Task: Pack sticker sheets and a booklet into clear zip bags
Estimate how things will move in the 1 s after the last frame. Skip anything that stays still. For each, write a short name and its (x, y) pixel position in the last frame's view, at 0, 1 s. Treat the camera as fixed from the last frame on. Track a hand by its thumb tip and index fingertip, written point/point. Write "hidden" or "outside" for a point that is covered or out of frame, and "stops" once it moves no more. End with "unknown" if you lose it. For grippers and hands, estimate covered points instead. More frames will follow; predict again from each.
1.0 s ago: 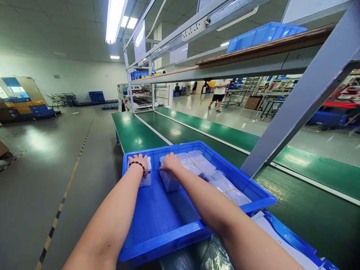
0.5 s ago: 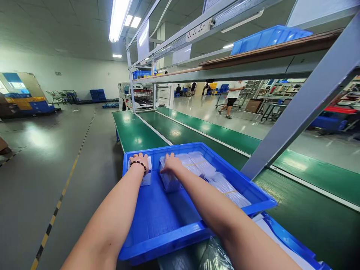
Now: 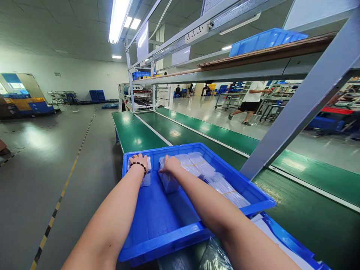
right hand: (163, 165)/(166, 158) (203, 170)/(205, 168)

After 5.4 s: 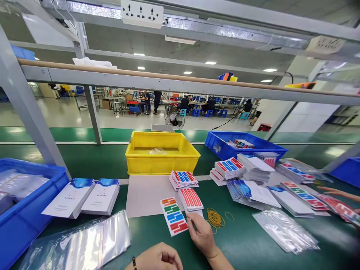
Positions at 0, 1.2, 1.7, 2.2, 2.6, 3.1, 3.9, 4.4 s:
left hand: outside (133, 232)/(127, 214) (112, 206)/(96, 201) (112, 205)/(99, 187) (106, 200)/(101, 189) (109, 200)/(104, 187) unknown

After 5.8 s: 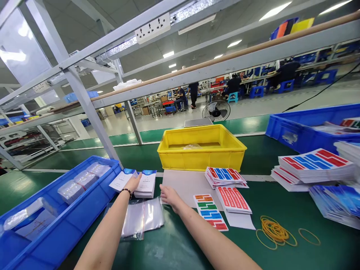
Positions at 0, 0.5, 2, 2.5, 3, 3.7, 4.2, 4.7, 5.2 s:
stack of white and blue booklets: (148, 182) (149, 182) (192, 261) outside outside outside outside outside outside
right hand: (160, 186)/(159, 188) (151, 181)/(151, 182) outside/(198, 247) outside/(193, 252) outside/(201, 264) outside/(215, 249) outside/(197, 265) outside outside

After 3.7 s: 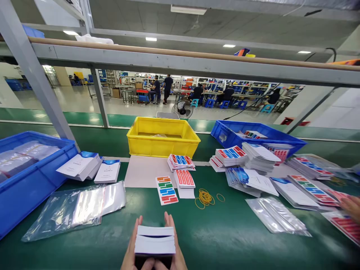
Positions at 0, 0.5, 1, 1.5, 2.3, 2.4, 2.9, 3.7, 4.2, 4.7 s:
stack of white and blue booklets: (155, 245) (151, 241) (147, 255) (146, 256) (146, 258) (146, 258) (146, 261) (142, 265) (144, 266) (145, 267)
small pile of white and blue booklets: hidden hidden hidden hidden hidden hidden hidden (168, 239) (162, 227) (162, 227)
left hand: (150, 255)/(139, 222) (145, 241)/(149, 227) (134, 246)/(146, 238) (132, 246)/(144, 239) (131, 250)/(141, 244) (131, 249)/(140, 244) (129, 252)/(138, 245) (127, 256)/(137, 250) (127, 255)/(136, 243) (125, 252)/(138, 243)
right hand: (155, 257)/(169, 218) (158, 247)/(154, 234) (158, 248)/outside (159, 250)/outside (160, 249)/outside (160, 248)/outside (161, 243)/(168, 269) (175, 232)/(172, 223) (160, 251)/outside (166, 245)/(166, 261)

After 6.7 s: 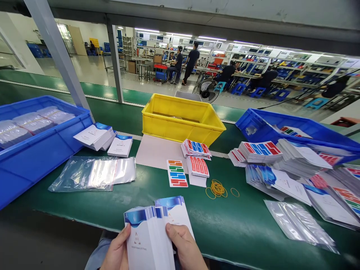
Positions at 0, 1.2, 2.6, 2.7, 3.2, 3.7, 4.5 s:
stack of white and blue booklets: (148, 240) (144, 239) (149, 240) (148, 239) (141, 238) (132, 237) (125, 248)
small pile of white and blue booklets: (177, 214) (173, 218) (177, 215) (177, 215) (175, 226) (171, 225) (170, 225)
left hand: (132, 221)/(145, 215) (131, 220)/(141, 220) (135, 221)/(141, 216) (135, 221)/(139, 219) (131, 220)/(134, 216) (121, 222)/(126, 219) (114, 229)/(118, 224)
right hand: (166, 224)/(163, 249) (176, 219)/(171, 206) (164, 222)/(158, 245) (162, 223)/(155, 236) (186, 209)/(188, 196) (171, 250)/(168, 225) (174, 253)/(166, 238)

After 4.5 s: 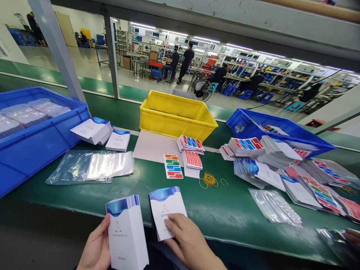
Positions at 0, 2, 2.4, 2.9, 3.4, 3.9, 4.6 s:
stack of white and blue booklets: (127, 232) (147, 230) (148, 228) (146, 227) (137, 226) (134, 225) (131, 229)
small pile of white and blue booklets: (168, 211) (174, 204) (174, 204) (174, 204) (169, 212) (167, 210) (170, 208)
left hand: (115, 217)/(120, 212) (134, 213)/(137, 212) (135, 211)/(140, 209) (133, 213)/(138, 206) (128, 212)/(131, 208) (124, 211)/(128, 208) (119, 213)/(122, 209)

